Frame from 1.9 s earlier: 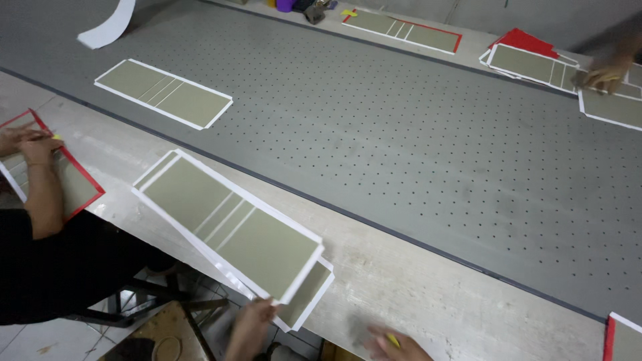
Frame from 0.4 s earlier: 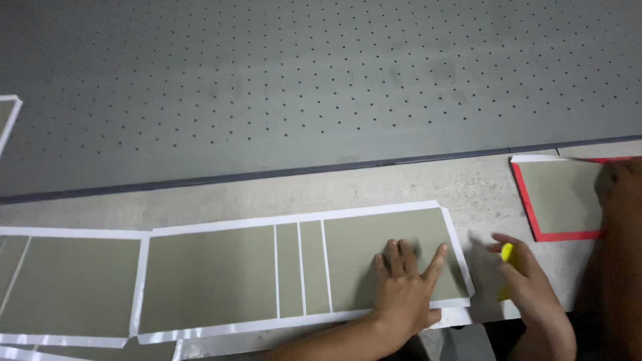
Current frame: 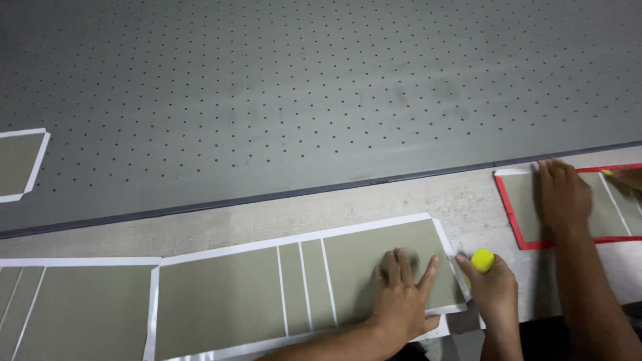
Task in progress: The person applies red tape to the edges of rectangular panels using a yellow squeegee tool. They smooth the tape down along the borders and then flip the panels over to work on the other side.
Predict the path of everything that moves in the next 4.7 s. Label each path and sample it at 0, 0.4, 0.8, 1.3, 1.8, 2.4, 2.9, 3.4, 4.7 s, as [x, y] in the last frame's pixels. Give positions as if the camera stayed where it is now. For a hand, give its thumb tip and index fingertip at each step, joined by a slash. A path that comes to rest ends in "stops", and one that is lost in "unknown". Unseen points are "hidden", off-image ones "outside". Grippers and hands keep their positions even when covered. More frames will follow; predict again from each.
grey-green panel with red and white edges: [305, 286] [304, 280] [305, 273] [307, 280] [307, 280] [307, 280] [307, 280] [307, 280] [375, 212]
yellow squeegee: [478, 266] [482, 263] [460, 216] [460, 278] [453, 229] [448, 224] [426, 267] [434, 272] [395, 285]
left hand: [439, 320]/[436, 258] [426, 273]/[420, 252] [425, 254]/[431, 246] [419, 248]/[449, 236] [417, 235]/[440, 226] [402, 217]/[416, 190] [415, 239]/[443, 216] [429, 236]/[456, 230] [323, 81]/[304, 100]
right hand: [459, 257]/[471, 269] [479, 254]/[480, 255] [455, 212]/[470, 223] [459, 294]/[450, 277] [457, 246]/[463, 249] [450, 235]/[447, 235] [436, 287]/[426, 264] [446, 293]/[433, 270] [408, 292]/[401, 268]

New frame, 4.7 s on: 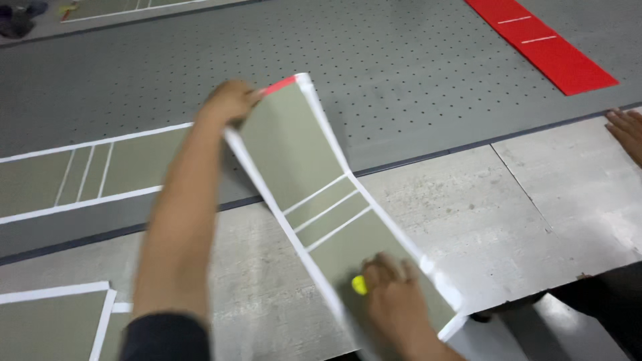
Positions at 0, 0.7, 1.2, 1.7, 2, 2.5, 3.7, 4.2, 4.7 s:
grey-green panel with red and white edges: [329, 210] [319, 268] [323, 277] [331, 277] [341, 271] stops
yellow squeegee: [360, 285] [473, 247] [539, 276] [531, 278] [515, 238] [478, 234] [447, 220] [477, 260] [348, 253]
left hand: [266, 91]/[251, 111] [381, 288]/[367, 256] [432, 335]/[444, 261] [462, 329]/[452, 255] [472, 281]/[449, 233] [457, 227]/[473, 211] [431, 192]/[440, 183] [365, 269]/[391, 231] [250, 297]/[211, 275]
right hand: [373, 290]/[365, 267] [469, 256]/[459, 247] [537, 272]/[534, 267] [524, 275]/[520, 270] [508, 233]/[512, 249] [486, 248]/[484, 255] [462, 235]/[459, 236] [487, 280]/[479, 258] [343, 251]/[361, 266]

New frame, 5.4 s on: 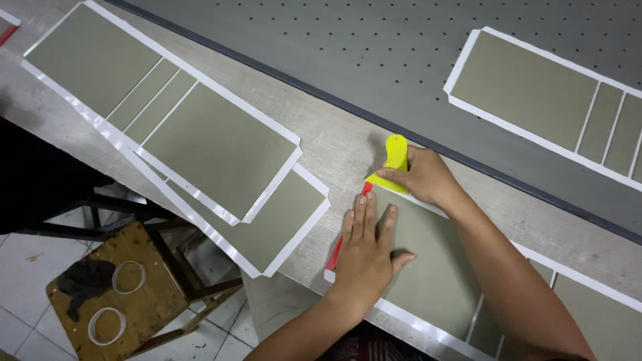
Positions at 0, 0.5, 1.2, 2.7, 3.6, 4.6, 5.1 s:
yellow squeegee: [393, 164] [386, 163] outside outside outside outside outside
left hand: [415, 253]/[393, 206] [415, 253]/[392, 207] [410, 256]/[398, 215] [600, 319]/[616, 280] stops
right hand: [377, 173]/[386, 171] [373, 170]/[398, 171] outside outside outside outside outside

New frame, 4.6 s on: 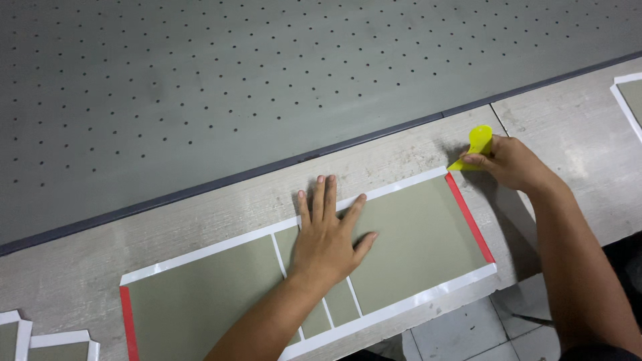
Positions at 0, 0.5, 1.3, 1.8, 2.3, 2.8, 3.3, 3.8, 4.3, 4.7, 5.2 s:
yellow squeegee: [475, 149] [469, 148] [470, 159] [443, 198] [411, 194] [393, 229] [393, 237] [372, 239] [339, 250] [316, 256] [308, 252]
left hand: [375, 234]/[363, 194] [375, 236]/[363, 193] [382, 235]/[345, 186] [377, 232]/[354, 194] [346, 226]/[351, 201] [349, 212]/[345, 213] [311, 264]/[282, 221] [281, 254]/[287, 228] [278, 252]/[284, 231] [275, 248]/[279, 231] [234, 279]/[222, 246]
right hand: [465, 158]/[463, 159] [459, 160]/[475, 161] [454, 169]/[485, 176] [460, 204]/[424, 194] [419, 201]/[395, 187] [410, 234]/[383, 232] [394, 240]/[379, 235] [377, 242]/[357, 239] [352, 245]/[327, 251] [330, 259]/[306, 257] [320, 255]/[310, 252]

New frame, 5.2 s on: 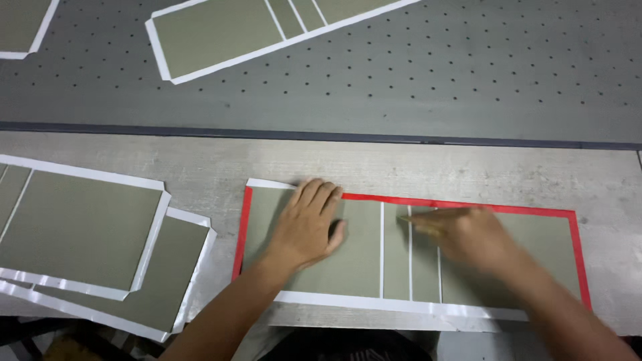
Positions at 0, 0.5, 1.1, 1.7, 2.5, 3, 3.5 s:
yellow squeegee: [419, 226] [371, 201] [363, 227] [329, 223] [299, 208] [257, 198] [458, 198]
left hand: [343, 224]/[341, 192] [327, 221]/[336, 196] [321, 213]/[323, 193] [281, 219]/[296, 190] [283, 224]/[231, 186] [296, 240]/[225, 190] [332, 234]/[313, 191]
right hand: [432, 232]/[420, 226] [385, 206]/[363, 195] [377, 236]/[356, 227] [346, 232]/[325, 221] [303, 213]/[306, 212] [277, 199]/[257, 192] [453, 198]/[474, 212]

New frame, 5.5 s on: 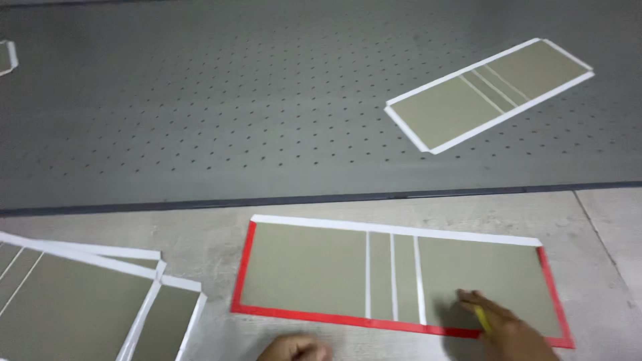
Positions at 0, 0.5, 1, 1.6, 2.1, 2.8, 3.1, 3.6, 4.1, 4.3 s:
grey-green panel with red and white edges: [393, 277] [413, 296] [392, 299] stops
yellow squeegee: [483, 319] [382, 258] [265, 239] [273, 243] [273, 222] [267, 258] [268, 244] [486, 195] [461, 269] [457, 275]
right hand: [493, 340]/[461, 299] [373, 274]/[361, 270] [259, 252]/[263, 235] [264, 256]/[278, 243] [269, 237]/[267, 229] [277, 254]/[261, 259] [276, 239]/[261, 243] [460, 187]/[447, 173] [442, 265]/[435, 256] [442, 275]/[441, 269]

